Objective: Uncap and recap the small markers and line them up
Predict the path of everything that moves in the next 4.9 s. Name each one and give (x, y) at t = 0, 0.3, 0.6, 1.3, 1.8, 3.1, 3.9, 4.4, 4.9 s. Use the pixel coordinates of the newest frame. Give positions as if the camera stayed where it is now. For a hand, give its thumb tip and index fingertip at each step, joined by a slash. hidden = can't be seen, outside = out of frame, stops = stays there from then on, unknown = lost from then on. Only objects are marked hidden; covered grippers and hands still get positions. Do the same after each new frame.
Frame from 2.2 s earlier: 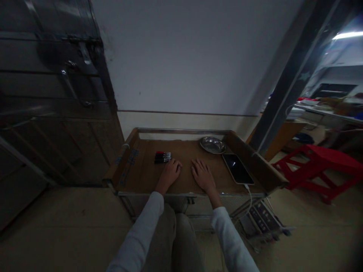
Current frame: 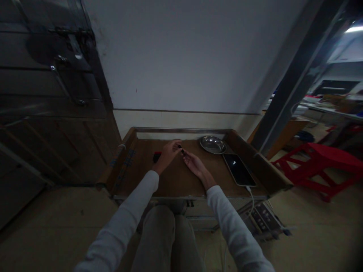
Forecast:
small black-capped marker: (156, 160) (156, 160) (156, 160) (156, 160) (156, 160) (171, 160) (178, 154) (178, 158) (180, 159)
left hand: (181, 148)/(182, 142) (179, 145)/(180, 141) (186, 148)/(189, 145) (175, 154)/(177, 153) (180, 160)/(180, 158) (166, 164)/(166, 163) (173, 150)/(172, 148) (175, 159)/(177, 158) (178, 162)/(179, 162)
right hand: (186, 153)/(183, 150) (186, 151)/(183, 151) (186, 152)/(184, 152) (183, 156)/(181, 147) (185, 161)/(184, 159) (182, 157)/(178, 155) (189, 155)/(187, 152) (182, 163)/(179, 160) (187, 162)/(184, 160)

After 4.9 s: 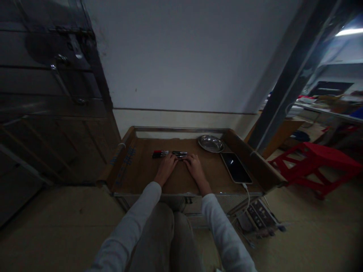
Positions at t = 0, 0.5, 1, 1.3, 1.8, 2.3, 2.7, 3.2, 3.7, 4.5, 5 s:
small black-capped marker: (159, 157) (159, 157) (162, 156) (172, 157) (180, 157) (176, 155) (178, 159) stops
small black-capped marker: (161, 155) (161, 155) (161, 155) (161, 155) (161, 155) (161, 155) (161, 155) (161, 155) (161, 155) (179, 158) (180, 158)
left hand: (177, 161)/(178, 160) (175, 159)/(176, 160) (162, 158)/(162, 157) (173, 158)/(173, 157) (179, 159)/(179, 153) (172, 155)/(170, 151) (174, 161)/(176, 160) (176, 162)/(178, 162) (166, 157)/(167, 155) (178, 160)/(180, 157) (179, 160)/(179, 154)
right hand: (185, 160)/(183, 159) (187, 160)/(183, 159) (184, 160)/(179, 156) (186, 153)/(181, 152) (183, 158)/(180, 155) (186, 156)/(186, 153) (183, 159)/(181, 157) (183, 162)/(182, 162) (185, 161)/(182, 161) (189, 154)/(184, 152) (184, 159)/(181, 157)

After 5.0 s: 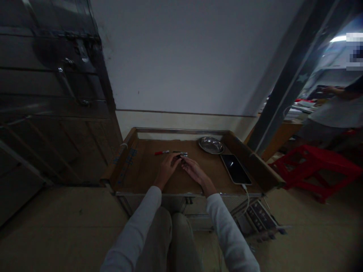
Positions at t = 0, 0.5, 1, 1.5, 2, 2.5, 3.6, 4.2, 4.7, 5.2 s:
small red-capped marker: (162, 153) (162, 153) (162, 153) (162, 153) (162, 152) (177, 152) (177, 156) (181, 163) stops
left hand: (179, 160)/(180, 155) (178, 163)/(176, 162) (174, 162)/(175, 160) (177, 164)/(178, 164) (163, 157)/(163, 151) (171, 155)/(173, 153) (171, 156)/(172, 150) (177, 166)/(178, 166) (177, 164)/(179, 164) (173, 161)/(175, 161)
right hand: (185, 160)/(182, 158) (188, 158)/(190, 156) (179, 167)/(178, 163) (185, 163)/(184, 163) (183, 165)/(179, 164) (193, 155)/(188, 153) (186, 161)/(184, 157) (184, 162)/(183, 162) (183, 165)/(182, 164) (190, 160)/(189, 160)

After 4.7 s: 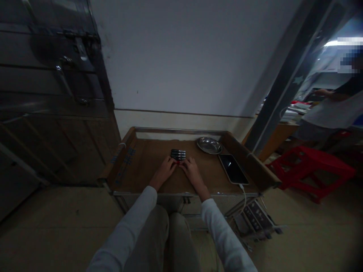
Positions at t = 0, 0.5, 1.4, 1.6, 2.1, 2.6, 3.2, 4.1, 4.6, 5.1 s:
small red-capped marker: (178, 162) (178, 161) (179, 161) (179, 161) (179, 161) (179, 161) (180, 159) (180, 159) (179, 160) (163, 155)
left hand: (175, 164)/(177, 164) (171, 161)/(173, 161) (164, 158)/(165, 154) (164, 158)/(165, 154) (164, 158)/(165, 155) (174, 163)/(176, 163) (177, 160)/(178, 160) (178, 160)/(179, 158) (179, 161)/(179, 159) (169, 154)/(170, 153)
right hand: (181, 165)/(180, 164) (188, 160)/(187, 160) (191, 162)/(189, 155) (191, 161)/(189, 155) (190, 160)/(189, 156) (187, 162)/(185, 162) (183, 160)/(182, 160) (185, 160)/(182, 159) (190, 158)/(188, 158) (184, 161)/(181, 153)

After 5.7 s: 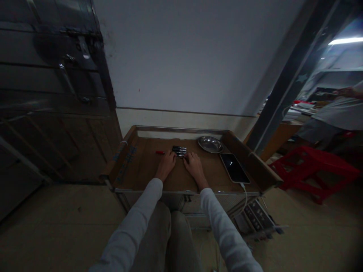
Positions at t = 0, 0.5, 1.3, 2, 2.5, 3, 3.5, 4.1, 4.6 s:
small black-capped marker: (180, 156) (180, 156) (179, 158) (166, 154) (160, 154) stops
left hand: (175, 157)/(177, 157) (178, 160)/(180, 160) (180, 159)/(180, 158) (167, 155)/(167, 154) (171, 156)/(173, 154) (175, 154)/(175, 153) (177, 155)/(177, 155) (182, 158)/(183, 154) (178, 158)/(179, 155)
right hand: (185, 158)/(185, 158) (182, 160)/(181, 160) (187, 157)/(185, 157) (183, 159)/(178, 152) (184, 157)/(181, 154) (185, 156)/(185, 155) (184, 156)/(183, 156) (189, 154)/(188, 153) (187, 157)/(184, 154)

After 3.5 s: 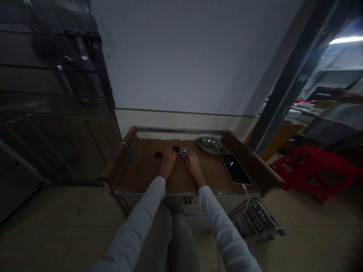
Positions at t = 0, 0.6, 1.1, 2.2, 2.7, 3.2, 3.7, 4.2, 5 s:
small black-capped marker: (180, 150) (180, 150) (180, 150) (180, 150) (179, 149) (181, 151) (180, 163) (172, 158) (157, 159)
small black-capped marker: (178, 156) (182, 157) (178, 158) (159, 158) stops
left hand: (177, 156)/(177, 156) (182, 160)/(183, 155) (178, 159)/(179, 157) (174, 157)/(175, 155) (177, 155)/(178, 155) (177, 154)/(182, 150) (182, 164)/(181, 162) (176, 159)/(175, 157) (169, 161)/(169, 156)
right hand: (184, 157)/(183, 157) (189, 155)/(188, 155) (187, 158)/(184, 155) (186, 155)/(184, 152) (184, 155)/(183, 155) (185, 155)/(184, 154) (191, 157)/(188, 155) (182, 161)/(178, 152) (184, 154)/(181, 150)

